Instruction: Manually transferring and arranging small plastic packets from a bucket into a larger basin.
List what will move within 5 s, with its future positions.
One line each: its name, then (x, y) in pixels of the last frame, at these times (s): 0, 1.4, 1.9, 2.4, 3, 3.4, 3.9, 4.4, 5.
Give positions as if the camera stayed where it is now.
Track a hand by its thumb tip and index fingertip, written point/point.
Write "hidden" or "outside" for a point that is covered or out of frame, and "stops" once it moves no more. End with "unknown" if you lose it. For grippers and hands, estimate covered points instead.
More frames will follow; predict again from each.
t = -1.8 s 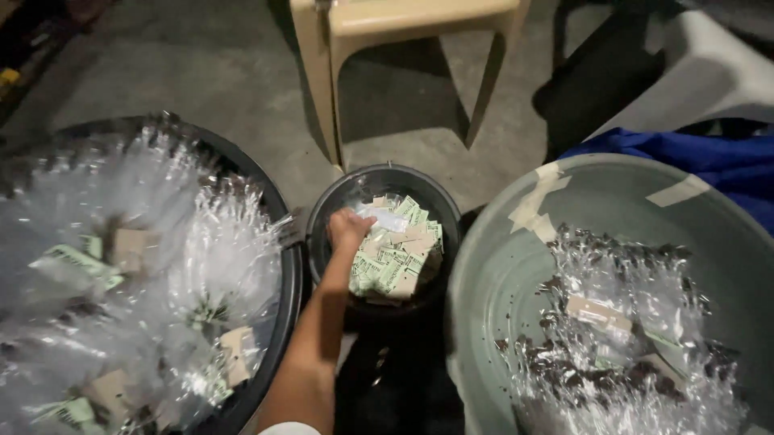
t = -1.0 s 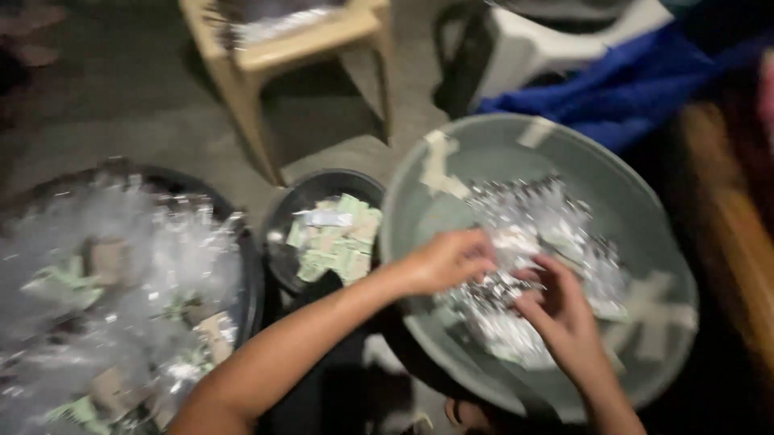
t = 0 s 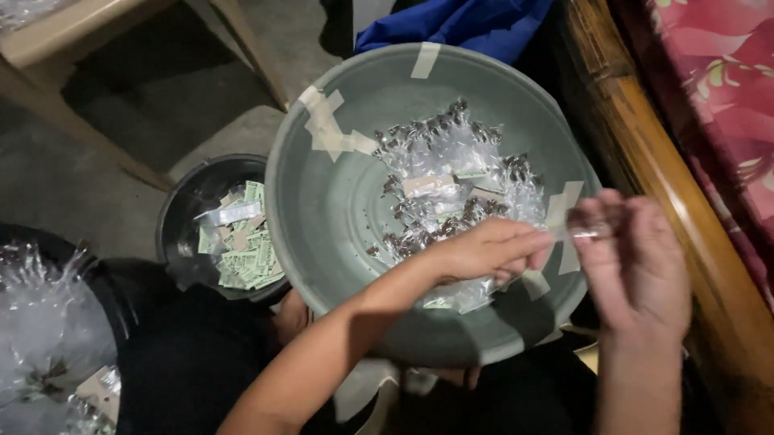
clear plastic tying strip: (568, 233) hidden (471, 239) (542, 223) (540, 225) (517, 228) (523, 228) (495, 238) (461, 238)
bunch of clear packets with card labels: (460, 288) (460, 288) (460, 288) (472, 244) (469, 250) (475, 253) (470, 259) (446, 259) (450, 269)
left hand: (542, 241)/(534, 269) (458, 231)/(463, 224) (471, 248)/(467, 253) (496, 291)/(498, 282) (416, 233)/(420, 233) (452, 273)/(458, 276) (450, 276)/(448, 291) (431, 244)/(425, 222) (450, 256)/(460, 233)
right hand: (644, 208)/(628, 211) (627, 208)/(645, 186) (476, 246)/(477, 240) (548, 228)/(553, 220) (544, 232)/(546, 225) (519, 225)/(520, 222) (526, 226)/(529, 222) (492, 243)/(494, 238) (466, 244)/(465, 243)

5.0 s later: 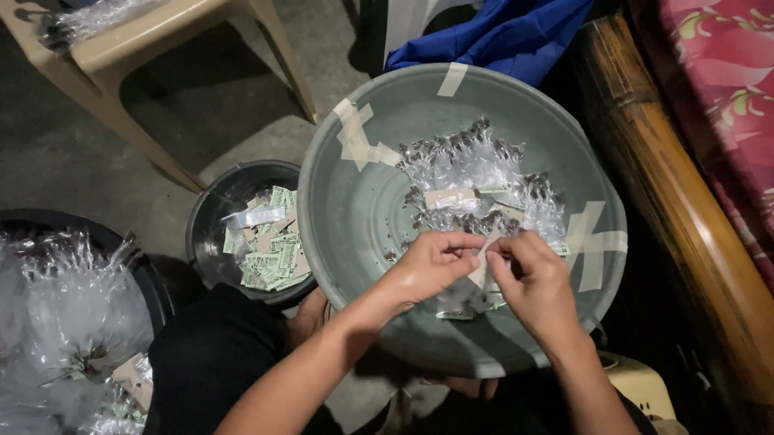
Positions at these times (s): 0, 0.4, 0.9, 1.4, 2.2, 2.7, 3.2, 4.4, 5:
clear plastic tying strip: (487, 248) (492, 249) (418, 192) (595, 235) (647, 263) (534, 239) (540, 242) (671, 263) (649, 253)
bunch of clear packets with card labels: (469, 280) (486, 280) (480, 254) (541, 265) (592, 282) (522, 279) (543, 285) (601, 269) (591, 272)
left hand: (476, 265)/(486, 244) (489, 256)/(493, 248) (397, 185)/(406, 186) (582, 242)/(588, 232) (472, 244)/(477, 247) (522, 248)/(532, 230) (535, 244)/(536, 241) (481, 289)/(477, 291) (452, 229)/(450, 225)
right hand: (492, 254)/(492, 252) (499, 251)/(499, 254) (538, 258)/(535, 260) (599, 246)/(596, 236) (670, 244)/(678, 238) (538, 244)/(539, 245) (541, 255)/(548, 243) (728, 251)/(731, 247) (664, 248)/(666, 239)

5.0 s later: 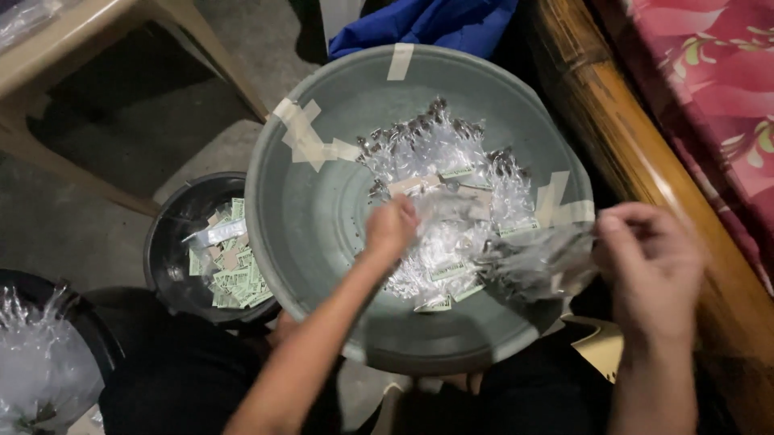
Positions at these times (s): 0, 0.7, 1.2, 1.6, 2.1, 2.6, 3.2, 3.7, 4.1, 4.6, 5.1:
clear plastic tying strip: (597, 232) (493, 225) (491, 228) (489, 225) (493, 228) (587, 254) (579, 229) (476, 222) (489, 228) (523, 229) (607, 236)
bunch of clear packets with card labels: (541, 260) (476, 268) (480, 267) (474, 270) (485, 272) (516, 274) (525, 244) (468, 264) (484, 273) (496, 283) (522, 266)
left hand: (413, 223)/(409, 219) (467, 233)/(477, 218) (469, 237)/(483, 217) (474, 236)/(491, 218) (480, 223)/(483, 216) (513, 227)/(511, 225) (430, 223)/(430, 223) (465, 228)/(471, 214) (484, 234)/(489, 227) (513, 233)/(518, 229) (457, 298)/(450, 296)
right hand: (611, 225)/(613, 216) (497, 226)/(501, 227) (502, 229)/(502, 232) (494, 227)/(496, 227) (509, 247)/(515, 235) (631, 247)/(638, 234) (592, 229)/(598, 216) (482, 224)/(481, 225) (490, 233)/(493, 215) (538, 248)/(537, 231) (642, 225)/(642, 218)

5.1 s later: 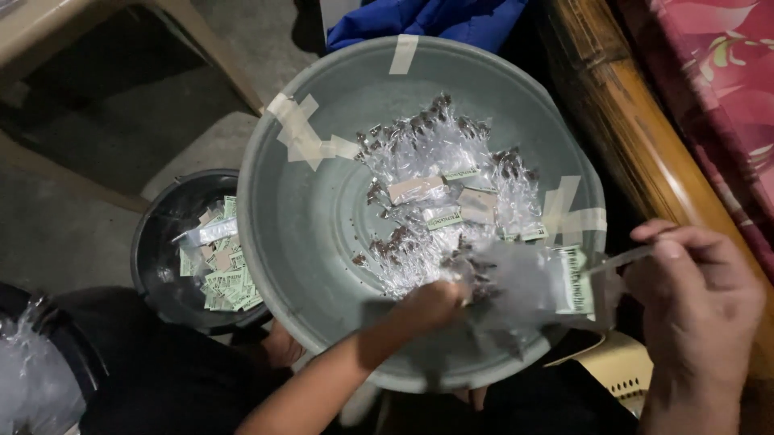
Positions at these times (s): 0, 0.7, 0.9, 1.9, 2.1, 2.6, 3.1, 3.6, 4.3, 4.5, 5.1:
clear plastic tying strip: (626, 257) (607, 253) (580, 253) (486, 249) (496, 251) (563, 255) (559, 250) (497, 225) (492, 236) (520, 234) (569, 256)
bunch of clear packets with card labels: (532, 284) (533, 288) (521, 292) (480, 300) (476, 303) (502, 293) (491, 267) (469, 267) (464, 288) (489, 287) (501, 263)
left hand: (459, 304)/(451, 302) (429, 281)/(428, 283) (414, 238)/(413, 234) (481, 253)/(485, 246) (488, 239)/(492, 233) (533, 217)/(539, 207) (425, 202)/(426, 204) (465, 222)/(473, 209) (484, 227)/(479, 222) (509, 235)/(518, 226) (405, 194)/(408, 182)
right hand: (665, 248)/(666, 240) (636, 241)/(634, 235) (595, 246)/(593, 238) (485, 258)/(487, 242) (507, 273)/(511, 263) (586, 265)/(586, 254) (578, 260)/(571, 252) (501, 232)/(501, 228) (500, 254)/(503, 245) (526, 246)/(524, 229) (593, 262)/(586, 255)

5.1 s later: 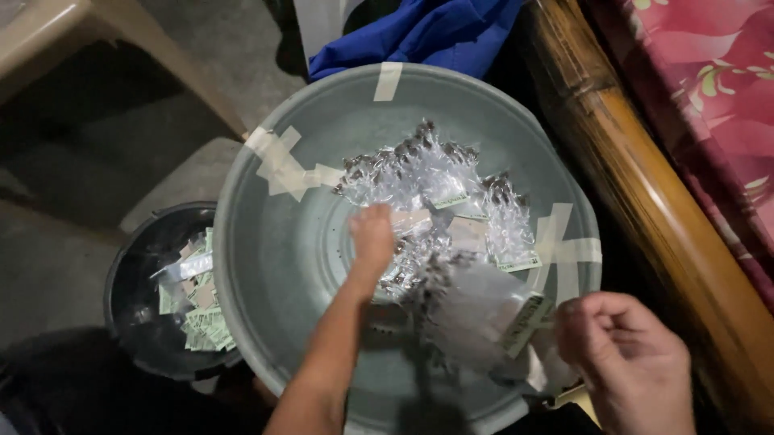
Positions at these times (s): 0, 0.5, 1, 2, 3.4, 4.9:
clear plastic tying strip: (556, 314) (483, 300) (466, 303) (552, 305) (487, 284) (573, 303)
bunch of clear packets with card labels: (484, 320) (454, 327) (447, 354) (499, 350) (471, 343) (501, 304)
clear packet bundle with cardboard header: (389, 196) (414, 228) (452, 347) hidden hidden hidden
left hand: (387, 225)/(389, 211) (410, 249)/(414, 239) (447, 311)/(466, 295) (474, 297)/(467, 275) (476, 288)/(487, 280) (449, 205)/(445, 191)
right hand: (583, 323)/(575, 314) (486, 309)/(485, 302) (475, 312)/(474, 304) (586, 317)/(580, 305) (496, 295)/(497, 285) (581, 319)/(578, 303)

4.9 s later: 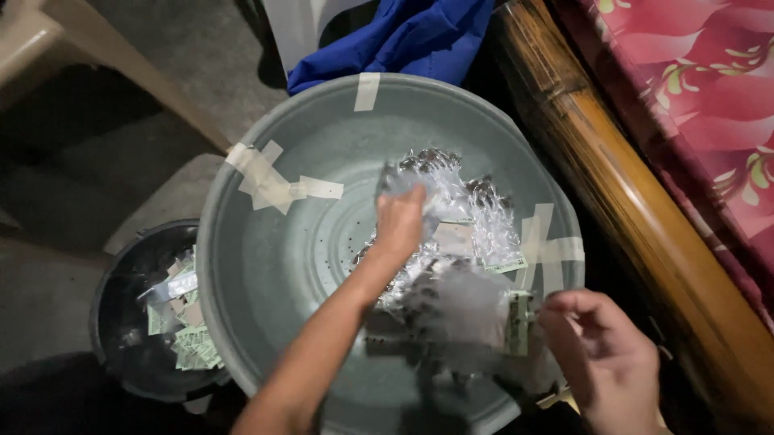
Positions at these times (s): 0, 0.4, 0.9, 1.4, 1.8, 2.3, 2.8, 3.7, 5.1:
clear plastic tying strip: (541, 309) (469, 291) (454, 307) (512, 318) (559, 338) (547, 299) (456, 292) (406, 331) (439, 335)
bunch of clear packets with card labels: (472, 314) (445, 341) (445, 367) (473, 378) (482, 346) (482, 318) (440, 343) (405, 424) (372, 409)
left hand: (425, 215)/(421, 201) (445, 292)/(457, 271) (447, 316)/(451, 313) (500, 315)/(503, 296) (457, 245)/(456, 241) (432, 209)/(429, 205) (442, 278)/(446, 266) (397, 337)/(403, 329) (427, 341)/(425, 358)
right hand: (548, 326)/(546, 310) (476, 303)/(477, 299) (465, 323)/(465, 298) (527, 330)/(524, 314) (587, 343)/(588, 332) (557, 321)/(554, 305) (461, 297)/(461, 296) (405, 342)/(404, 323) (440, 336)/(470, 276)

